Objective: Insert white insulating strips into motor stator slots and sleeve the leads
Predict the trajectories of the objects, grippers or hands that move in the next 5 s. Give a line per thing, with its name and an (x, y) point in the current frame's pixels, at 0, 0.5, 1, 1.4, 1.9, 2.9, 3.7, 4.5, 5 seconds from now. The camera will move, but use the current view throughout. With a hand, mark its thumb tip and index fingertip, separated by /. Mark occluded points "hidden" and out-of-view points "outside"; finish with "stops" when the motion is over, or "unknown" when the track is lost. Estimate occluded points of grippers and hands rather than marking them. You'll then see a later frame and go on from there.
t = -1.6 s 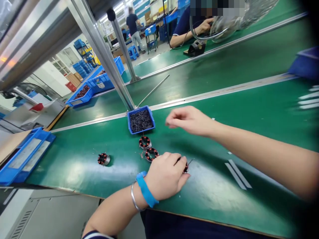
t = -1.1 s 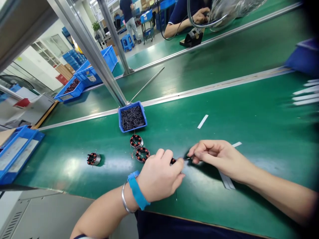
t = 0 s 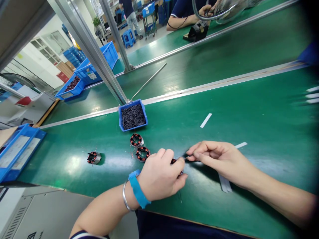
copper-wound motor stator: (174, 164) (175, 166) (176, 167) (174, 169) (175, 170) (174, 171) (174, 172) (177, 169) outside
left hand: (185, 175)/(180, 163) (185, 175)/(181, 162) (185, 175)/(180, 166) (188, 180)/(180, 150) (189, 182)/(177, 148) (193, 190)/(176, 149) (191, 187)/(176, 149) (188, 185)/(174, 152) (148, 158)/(149, 158)
right hand: (192, 154)/(194, 160) (188, 160)/(192, 165) (191, 162)/(184, 164) (186, 160)/(180, 160) (187, 164)/(180, 163) (184, 163)/(174, 164) (184, 170)/(185, 178) (180, 159)/(177, 163) (305, 115)/(305, 133)

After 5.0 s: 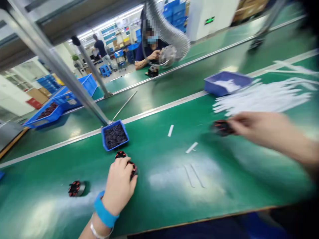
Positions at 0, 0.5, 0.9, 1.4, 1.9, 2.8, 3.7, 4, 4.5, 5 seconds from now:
copper-wound motor stator: (132, 170) (139, 170) (141, 176) (142, 179) (146, 179) (147, 176) (144, 186) stops
left hand: (134, 174)/(135, 173) (146, 176)/(141, 171) (152, 185)/(143, 167) (149, 173)/(151, 174) (154, 176)/(152, 181) (153, 176)/(153, 182) (157, 204)/(146, 179) (153, 201)/(146, 180) (155, 201)/(149, 181) (156, 202)/(145, 177)
right hand: (211, 123)/(217, 133) (130, 138)/(129, 138) (118, 135)/(120, 138) (134, 142)/(135, 144) (155, 166)/(155, 171) (155, 170)/(156, 174) (155, 172)/(151, 176) (154, 171)/(154, 174) (152, 170)/(151, 173) (149, 174)/(147, 181)

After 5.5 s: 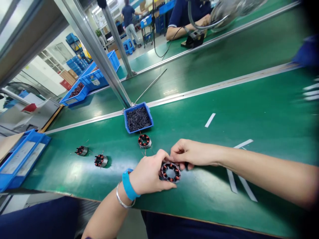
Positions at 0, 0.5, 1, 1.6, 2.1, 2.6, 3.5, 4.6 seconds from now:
copper-wound motor stator: (145, 141) (145, 141) (145, 141) (144, 143) (150, 149) (152, 152) (151, 152) (151, 150)
left hand: (176, 190)/(170, 164) (175, 191)/(169, 164) (181, 190)/(172, 160) (150, 149)/(141, 146) (157, 153)/(153, 141) (157, 155)/(158, 144) (158, 156)/(159, 144) (161, 157)/(155, 140)
right hand: (164, 163)/(175, 166) (177, 174)/(185, 175) (166, 163)/(173, 170) (142, 121)/(140, 120) (141, 118)/(142, 121) (155, 137)/(162, 138) (160, 142)/(159, 145) (156, 141)/(153, 142)

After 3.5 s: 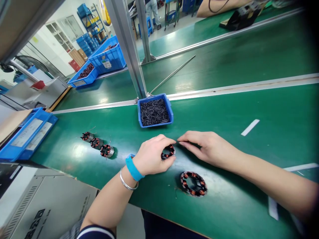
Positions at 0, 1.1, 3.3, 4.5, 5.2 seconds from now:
copper-wound motor stator: (167, 152) (168, 150) (209, 132) stops
copper-wound motor stator: (107, 151) (107, 151) (150, 151) (168, 154) (168, 155)
left hand: (175, 158)/(177, 144) (179, 159)/(174, 138) (147, 159)/(147, 153) (175, 158)/(172, 150) (174, 158)/(171, 152)
right hand: (181, 142)/(176, 145) (176, 140)/(170, 141) unknown

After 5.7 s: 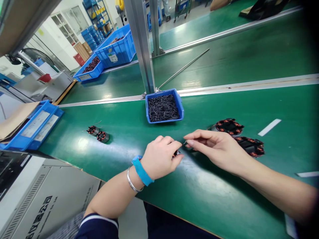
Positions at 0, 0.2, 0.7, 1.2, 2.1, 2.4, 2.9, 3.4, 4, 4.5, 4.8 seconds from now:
copper-wound motor stator: (176, 152) (176, 152) (176, 152) (175, 152) (169, 152) (170, 152) (166, 145) (203, 124) stops
copper-wound motor stator: (103, 137) (103, 137) (103, 137) (103, 137) (103, 137) (103, 137) (103, 137) (103, 137) (160, 156) (173, 154) (173, 154)
left hand: (183, 156)/(180, 149) (182, 156)/(180, 149) (182, 155)/(181, 149) (183, 155)/(182, 150) (178, 164)/(172, 148) (180, 165)/(170, 150) (173, 156)/(167, 140) (146, 130)/(140, 119) (172, 165)/(156, 153) (183, 161)/(175, 153) (183, 160)/(175, 153)
right hand: (186, 141)/(184, 139) (186, 140)/(184, 139) (186, 146)/(182, 147) (185, 143)/(180, 146) (181, 148)/(176, 151) (173, 146)/(173, 151) (179, 150)/(182, 149) unknown

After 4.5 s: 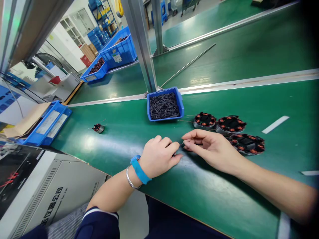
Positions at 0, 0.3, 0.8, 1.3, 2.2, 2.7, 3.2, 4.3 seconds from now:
copper-wound motor stator: (98, 128) (98, 128) (98, 128) (98, 128) (98, 128) (98, 128) (98, 128) (159, 139)
copper-wound motor stator: (173, 150) (173, 150) (174, 151) (174, 152) (174, 153) (170, 156) (175, 154) (175, 154)
left hand: (182, 156)/(175, 149) (182, 156)/(175, 150) (182, 156)/(176, 150) (182, 156)/(179, 148) (184, 156)/(179, 147) (185, 171)/(171, 153) (148, 141)/(138, 127) (165, 144)/(164, 135)
right hand: (183, 143)/(181, 141) (182, 143)/(182, 142) (182, 146)/(178, 146) (185, 146)/(179, 148) (180, 151)/(168, 149) (174, 154)/(173, 159) (176, 138)/(177, 133) (167, 104)/(164, 103)

